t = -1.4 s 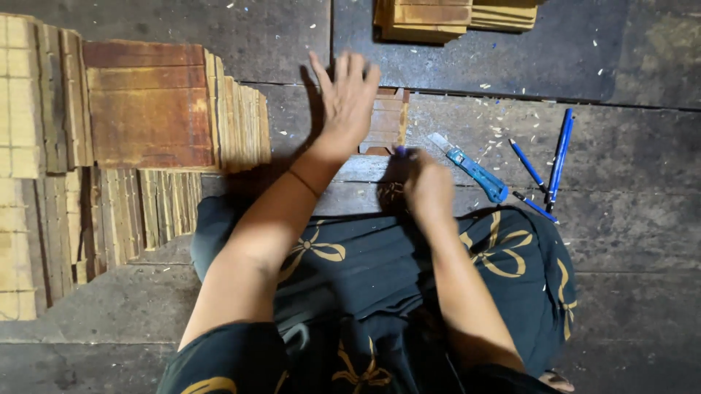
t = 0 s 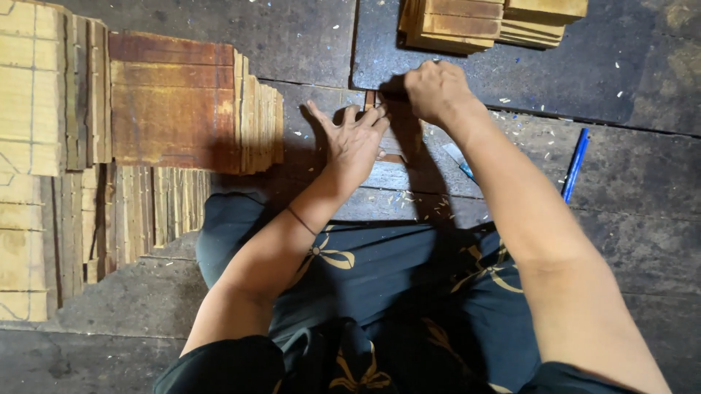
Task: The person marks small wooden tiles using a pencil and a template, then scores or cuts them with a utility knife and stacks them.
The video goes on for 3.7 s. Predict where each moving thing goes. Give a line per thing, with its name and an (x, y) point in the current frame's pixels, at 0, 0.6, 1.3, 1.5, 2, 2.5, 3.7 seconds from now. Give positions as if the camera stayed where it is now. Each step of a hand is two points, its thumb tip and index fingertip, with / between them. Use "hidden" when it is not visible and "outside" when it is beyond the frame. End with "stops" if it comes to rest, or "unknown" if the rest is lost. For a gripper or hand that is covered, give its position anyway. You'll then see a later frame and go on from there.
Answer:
small brown wooden tile: (392, 127) (392, 127) (392, 127) (392, 127) (392, 127) (388, 123) (200, 125)
translucent notched template: (391, 128) (391, 128) (391, 128) (391, 128) (391, 128) (409, 126) (452, 147)
short blue pencil: hidden (403, 171) (390, 169) (386, 169) (413, 148) (439, 126) hidden
left hand: (382, 133)/(387, 120) (375, 148)/(386, 123) (365, 143)/(389, 117) (371, 143)/(389, 117) (376, 147)/(389, 122) (360, 139)/(361, 121) (242, 155)/(204, 108)
right hand: (414, 86)/(417, 90) (405, 181)/(405, 169) (382, 191)/(378, 181) (390, 177)/(390, 167) (405, 188)/(410, 187) (385, 153)/(441, 128) (433, 166)/(485, 160)

